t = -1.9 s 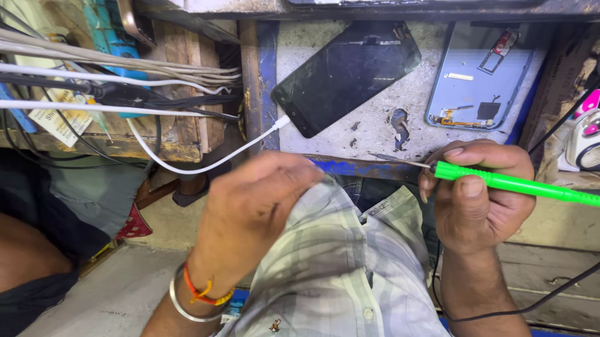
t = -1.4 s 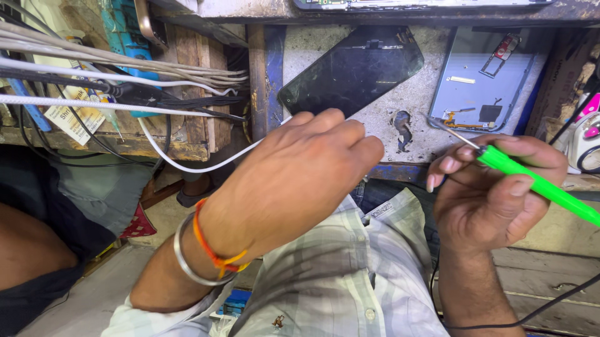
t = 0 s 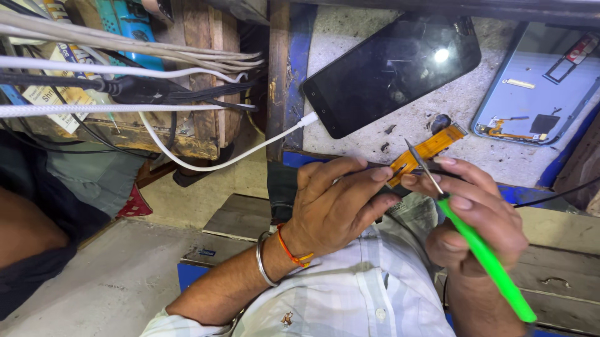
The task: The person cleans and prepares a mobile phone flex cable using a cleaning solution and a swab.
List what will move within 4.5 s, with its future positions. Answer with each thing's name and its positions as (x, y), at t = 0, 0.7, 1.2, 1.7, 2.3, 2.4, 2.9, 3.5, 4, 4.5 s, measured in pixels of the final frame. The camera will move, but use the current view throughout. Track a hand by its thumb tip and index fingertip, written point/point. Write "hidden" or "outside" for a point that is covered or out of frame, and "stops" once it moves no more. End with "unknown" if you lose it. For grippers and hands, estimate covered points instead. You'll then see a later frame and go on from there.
green-handled soldering iron: (469, 234) (450, 235) (450, 234) (503, 251) (462, 247) stops
orange flex cable: (427, 151) (424, 156) (427, 157) (430, 165) stops
left hand: (395, 198)/(383, 175) (374, 191)/(387, 202) stops
right hand: (449, 244)/(465, 198) (423, 218)/(449, 204) (424, 214)/(449, 204) (490, 257)/(488, 217) (425, 219)/(451, 217) (424, 217)/(448, 217) (421, 218)/(440, 219) stops

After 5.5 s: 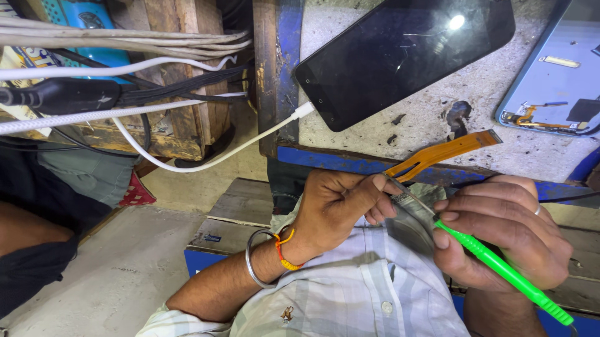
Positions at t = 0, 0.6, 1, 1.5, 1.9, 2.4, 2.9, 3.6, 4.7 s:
green-handled soldering iron: (478, 249) (483, 249) (484, 250) (487, 251) (486, 249) (483, 248) (485, 246) (489, 249) (492, 250)

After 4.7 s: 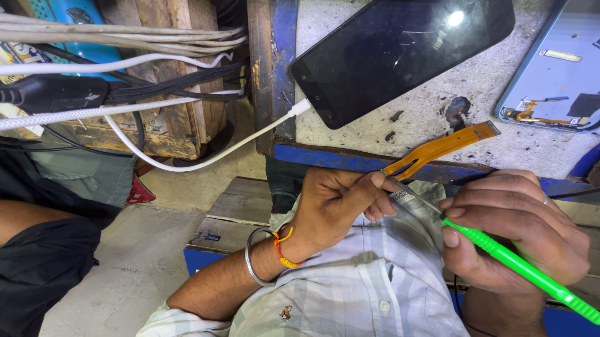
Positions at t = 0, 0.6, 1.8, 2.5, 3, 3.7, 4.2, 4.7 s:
green-handled soldering iron: (493, 247) (492, 245) (491, 244) (493, 245) (493, 247) (495, 248) (574, 250) (596, 248)
orange flex cable: (440, 147) (439, 148) (441, 145) (442, 146) (441, 147) (439, 149) (428, 135) (458, 173)
left hand: (376, 178)/(392, 191) (376, 177)/(392, 190) (377, 176)/(394, 187) (378, 177)/(395, 188) (377, 177)/(393, 190) (376, 176)/(393, 189) (371, 176)/(395, 180) (396, 217)/(394, 224)
right hand: (442, 213)/(462, 209) (441, 212)/(462, 208) (439, 210)/(460, 206) (439, 211)/(461, 206) (439, 213)/(460, 207) (442, 213)/(462, 209) (533, 244)/(545, 213) (561, 249)/(566, 215)

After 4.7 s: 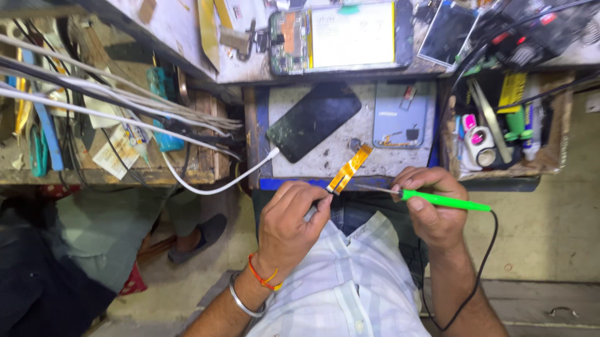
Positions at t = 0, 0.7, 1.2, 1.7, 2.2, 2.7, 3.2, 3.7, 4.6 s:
green-handled soldering iron: (427, 198) (420, 195) (415, 193) (436, 192) (388, 176) (389, 181) (369, 185) (380, 181) (395, 219)
orange flex cable: (351, 168) (347, 163) (345, 170) (343, 186) (341, 183) (334, 168) (337, 168) (334, 169) (340, 166)
left hand: (327, 197)/(323, 194) (328, 196)/(324, 176) (321, 195)/(317, 179) (317, 201)/(315, 187) (319, 196)/(312, 189) (316, 188)/(309, 175) (324, 200)/(317, 193) (320, 221)/(320, 214) (311, 198)/(318, 192)
right hand: (412, 201)/(411, 186) (409, 200)/(408, 188) (411, 199)/(408, 189) (448, 215)/(435, 188) (370, 191)/(386, 179) (374, 193)/(381, 189) (354, 188)/(359, 185) (378, 193)/(375, 184) (372, 211)/(372, 202)

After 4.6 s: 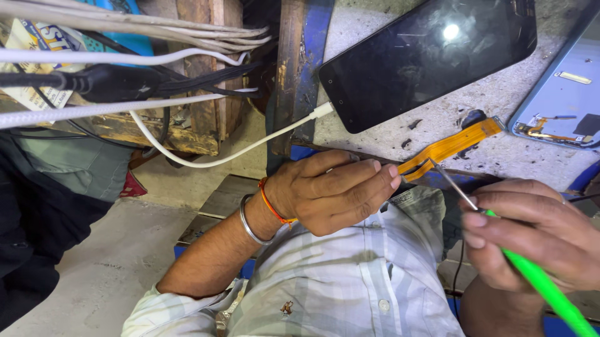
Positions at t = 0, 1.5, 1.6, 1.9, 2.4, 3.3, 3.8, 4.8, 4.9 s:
green-handled soldering iron: (514, 255) (497, 238) (496, 239) (493, 238) stops
right hand: (468, 220)/(479, 212) (453, 210)/(486, 205) (454, 214)/(483, 204) (448, 212)/(480, 205) (448, 211)/(478, 207) (449, 210)/(479, 207) (447, 210)/(477, 207) stops

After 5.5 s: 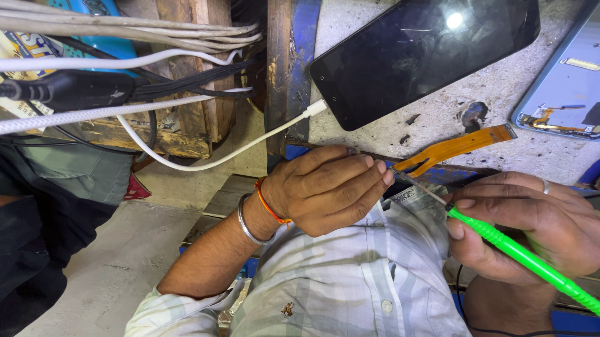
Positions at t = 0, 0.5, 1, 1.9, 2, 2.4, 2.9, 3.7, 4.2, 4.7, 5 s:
green-handled soldering iron: (494, 236) (496, 237) (496, 236) (496, 234) (496, 235) (497, 237) (509, 244) outside hidden hidden hidden
orange flex cable: (452, 147) (452, 147) (452, 147) (451, 147) (451, 146) (452, 145) (448, 148) (467, 143) (486, 143) (485, 137) (490, 140)
left hand: (370, 182)/(385, 177) (370, 182)/(385, 177) (370, 183)/(385, 177) (370, 183)/(387, 176) (368, 184)/(385, 176) (370, 183)/(386, 175) (369, 182)/(384, 176) (409, 174)/(418, 181) (423, 173)/(433, 179) stops
right hand: (444, 208)/(479, 201) (448, 210)/(481, 205) (450, 207)/(483, 202) (447, 208)/(481, 202) (450, 208)/(482, 204) (447, 206)/(481, 204) (453, 207)/(479, 204) outside unknown

